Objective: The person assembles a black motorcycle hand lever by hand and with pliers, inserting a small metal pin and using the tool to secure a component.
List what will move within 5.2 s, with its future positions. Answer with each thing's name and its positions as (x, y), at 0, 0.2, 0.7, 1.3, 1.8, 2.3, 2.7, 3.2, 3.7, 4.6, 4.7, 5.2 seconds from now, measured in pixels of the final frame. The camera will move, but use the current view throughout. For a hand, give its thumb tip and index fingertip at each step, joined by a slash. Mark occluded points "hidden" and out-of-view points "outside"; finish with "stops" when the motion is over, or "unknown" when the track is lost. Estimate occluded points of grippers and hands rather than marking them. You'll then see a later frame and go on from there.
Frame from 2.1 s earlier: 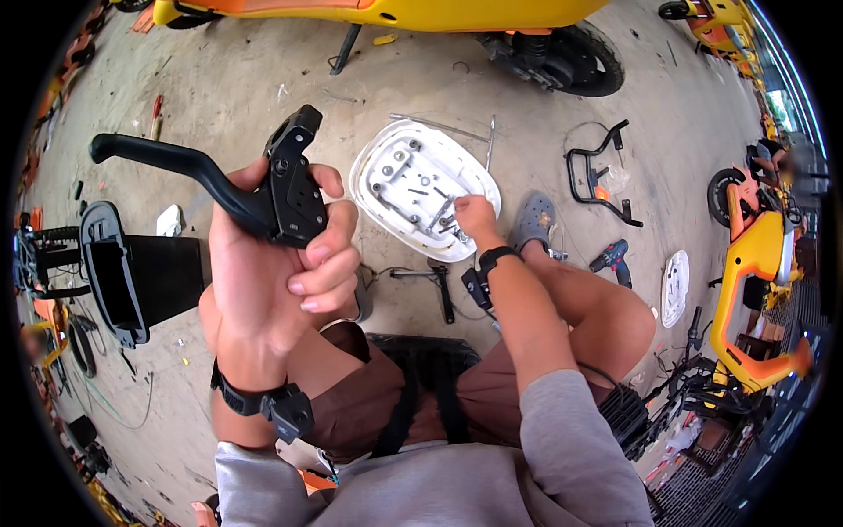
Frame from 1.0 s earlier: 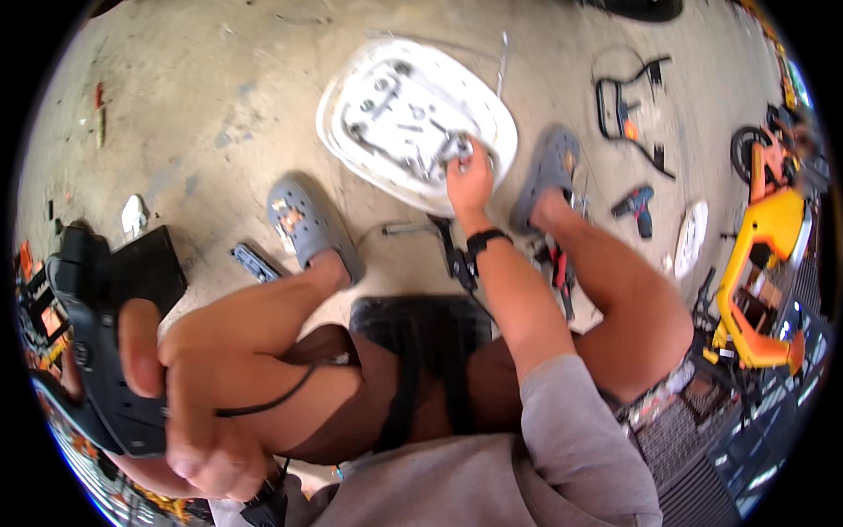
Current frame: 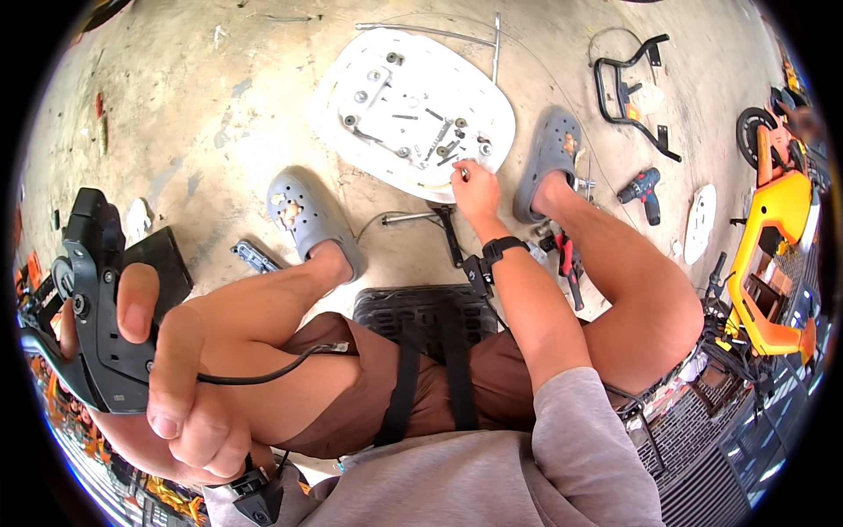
black brake lever assembly with wire: (105, 340) (105, 349) (109, 326) (111, 335) (112, 331) (108, 320) (108, 320) (113, 318) (116, 318) (114, 332) (111, 338) (121, 334)
thin metal rod tool: (439, 141) (439, 141) (439, 141) (447, 124) (476, 107) (478, 106) (484, 211) (484, 211) hidden hidden hidden hidden
left hand: (83, 305)/(125, 326) (83, 313)/(131, 339) (83, 303)/(130, 323) (87, 306)/(128, 315) (90, 303)/(126, 310) (91, 295)/(131, 290) (86, 289)/(128, 287) (90, 288)/(133, 283) (89, 289)/(132, 288) (94, 301)/(126, 300) (88, 299)/(123, 306) (93, 300)/(134, 300)
right hand: (458, 171)/(456, 167) (443, 168)/(443, 165) (439, 145)/(446, 149) (445, 134)/(451, 135) (481, 119)/(485, 115) (489, 135)/(493, 131) (499, 191)/(503, 192) (492, 174)/(496, 173) (448, 160)/(451, 158) (430, 137)/(434, 135) (444, 133)/(446, 131) (467, 148)/(470, 147)

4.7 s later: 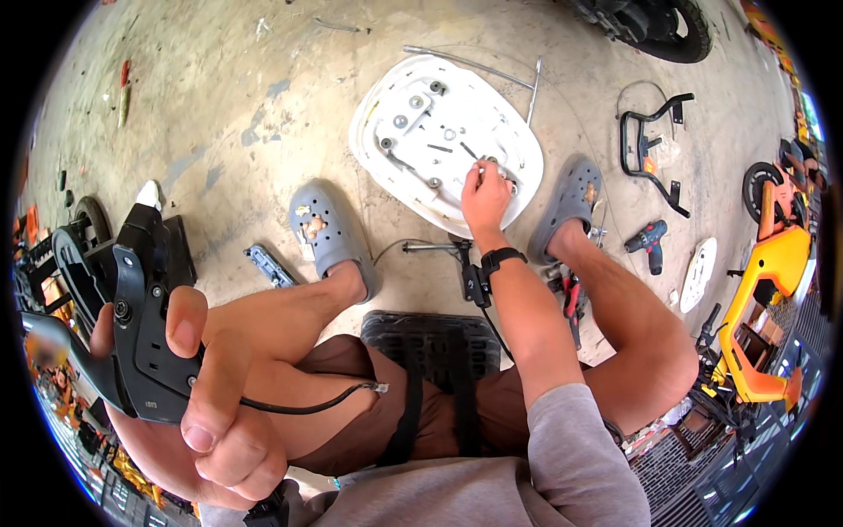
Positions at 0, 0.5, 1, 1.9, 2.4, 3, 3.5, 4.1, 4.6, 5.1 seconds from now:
black brake lever assembly with wire: (148, 352) (157, 344) (160, 338) (176, 352) (169, 335) (180, 317) (173, 315) (176, 320) stops
left hand: (117, 299)/(172, 321) (119, 299)/(181, 314) (125, 295)/(189, 307) (136, 309)/(205, 322) (136, 302)/(208, 311) (143, 279)/(227, 280) (143, 285)/(220, 280) (145, 278)/(215, 292) (144, 281)/(214, 295) (142, 283)/(213, 298)
right hand: (476, 169)/(478, 168) (495, 187)/(498, 186) (511, 188)/(513, 187) (511, 199)/(514, 201) (501, 197)/(505, 199) (498, 196)/(500, 185) (509, 195)/(508, 183) (500, 198)/(502, 193) (495, 198)/(498, 195) (499, 195)/(505, 192)

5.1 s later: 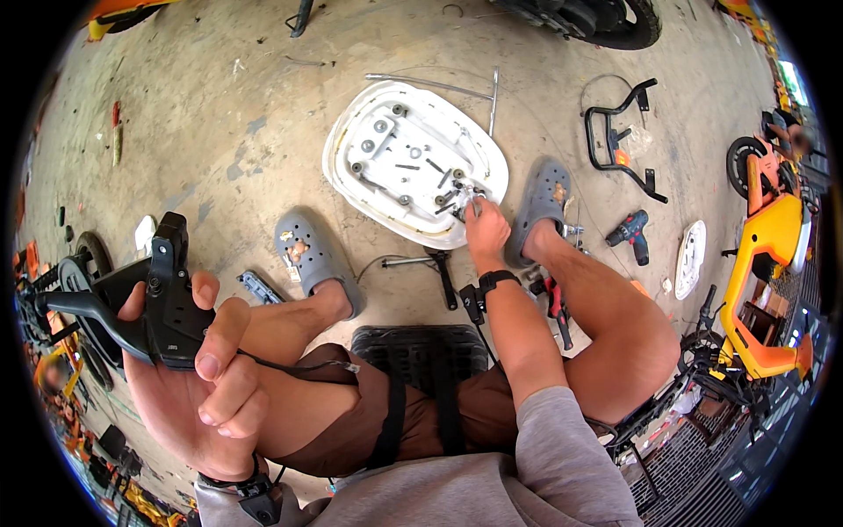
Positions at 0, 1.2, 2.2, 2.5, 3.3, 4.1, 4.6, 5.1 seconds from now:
black brake lever assembly with wire: (171, 320) (431, 286) (483, 295) (530, 297) (504, 306) (469, 290) (494, 346) (567, 296)
left hand: (144, 290)/(196, 296) (385, 221)/(509, 292) (481, 228)/(482, 266) (501, 285)/(505, 309) (479, 331)/(492, 259) (474, 330)/(481, 271) (467, 311)/(482, 210) (397, 317)/(259, 239)
right hand: (470, 205)/(476, 202) (613, 130)/(584, 89) (590, 305)/(546, 239) (655, 200)/(579, 224) (601, 301)/(571, 246) (542, 320)/(543, 278) (556, 364)/(603, 349) (603, 303)/(660, 275)

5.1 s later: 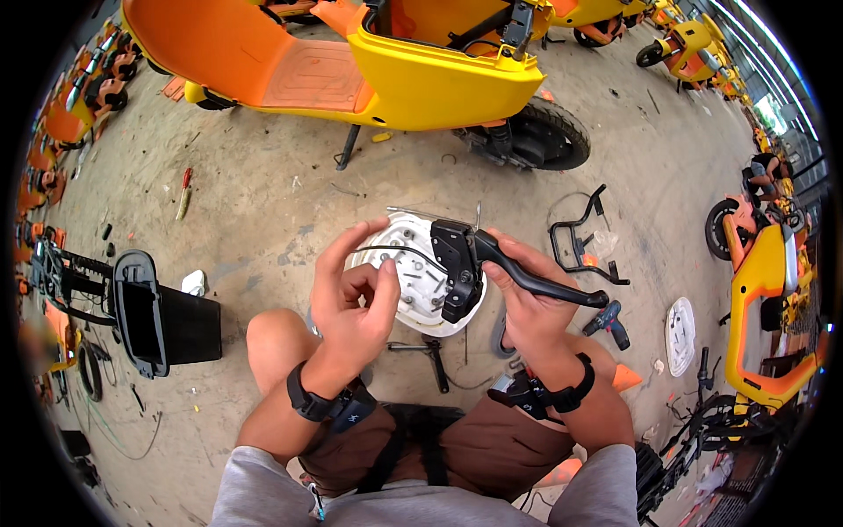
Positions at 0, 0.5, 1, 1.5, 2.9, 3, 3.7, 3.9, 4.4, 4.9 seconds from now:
black brake lever assembly with wire: (458, 260) (441, 267) (448, 267) (458, 271) (450, 291) (450, 291) (470, 293) (463, 289) stops
left hand: (391, 271)/(357, 216) (431, 279)/(422, 239) (430, 283)/(416, 242) (430, 287)/(430, 260) (438, 305)/(440, 271) (438, 306)/(440, 272) (451, 301)/(456, 274) (444, 296)/(448, 278) (444, 291)/(445, 260) (446, 298)/(446, 254)
right hand: (484, 271)/(498, 243) (465, 289)/(473, 255) (491, 277)/(493, 253) (493, 278)/(498, 257) (470, 306)/(486, 285) (469, 306)/(485, 285) (493, 282)/(500, 272) (484, 280)/(490, 270) (480, 272)/(487, 265) (489, 268)/(494, 260)

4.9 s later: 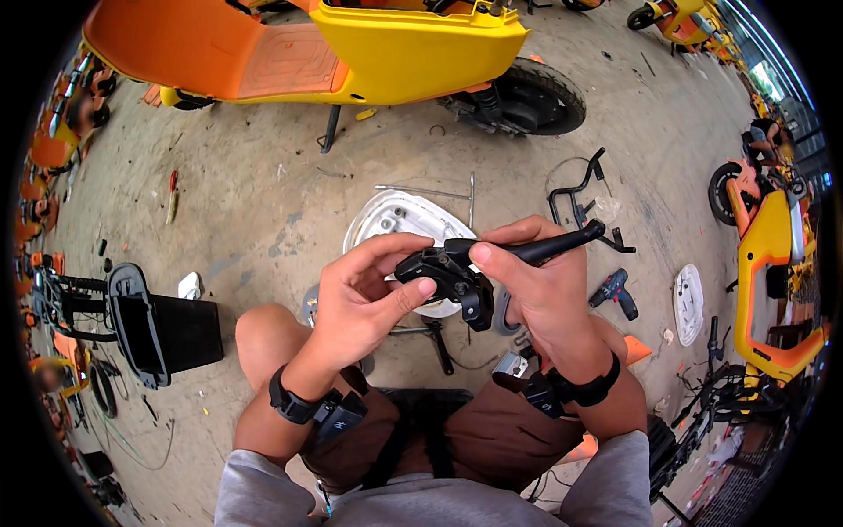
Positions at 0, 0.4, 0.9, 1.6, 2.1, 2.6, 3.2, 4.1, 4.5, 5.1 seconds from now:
black brake lever assembly with wire: (448, 273) (447, 272) (449, 271) (457, 289) (476, 304) (481, 304) (483, 300) (467, 312) (457, 307) (420, 287)
left hand: (429, 287)/(426, 236) (428, 288)/(425, 241) (426, 288)/(427, 245) (443, 290)/(444, 259) (464, 305)/(480, 285) (470, 310)/(482, 280) (468, 303)/(478, 272) (459, 313)/(458, 266) (447, 291)/(452, 270) (400, 248)/(418, 256)
right hand: (476, 250)/(482, 240) (477, 250)/(483, 241) (478, 253)/(484, 243) (456, 267)/(468, 254) (471, 264)/(489, 257) (474, 273)/(494, 263) (477, 268)/(496, 259) (456, 298)/(469, 278) (441, 281)/(452, 266) (446, 316)/(432, 260)

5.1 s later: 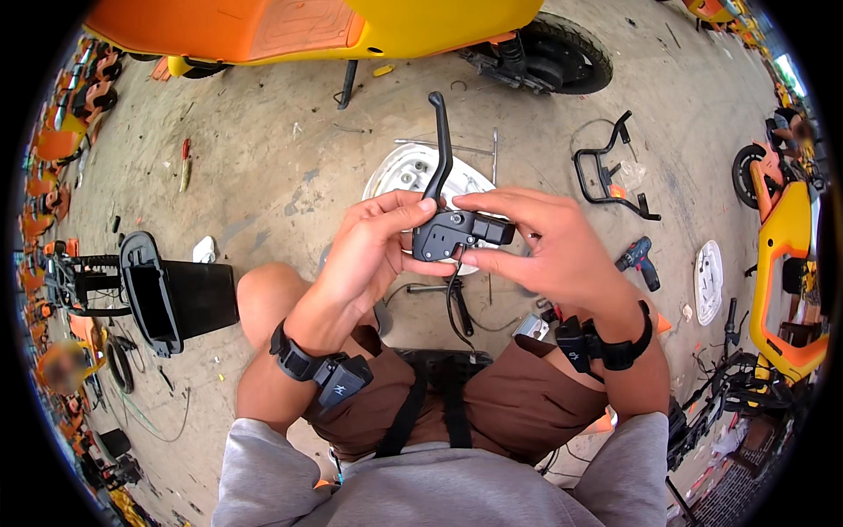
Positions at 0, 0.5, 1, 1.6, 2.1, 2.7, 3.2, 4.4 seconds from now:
black brake lever assembly with wire: (445, 235) (460, 228) (467, 247) (451, 265) (447, 242) (449, 242) (453, 248) (453, 255)
small metal pin: hidden hidden hidden hidden (561, 171) (548, 198) (534, 225) (468, 262)
left hand: (423, 192)/(443, 202) (451, 230)/(447, 169) (467, 293)/(461, 217) (466, 298)/(450, 237) (449, 267)/(438, 229) (442, 272)/(409, 267) (446, 273)/(426, 260) (448, 277)/(429, 250)
right hand: (473, 266)/(459, 203) (486, 255)/(479, 202) (505, 260)/(487, 210) (490, 264)/(469, 221) (553, 176)/(537, 130) (524, 217)/(502, 203) (496, 233)/(487, 218) (481, 259)/(482, 250)

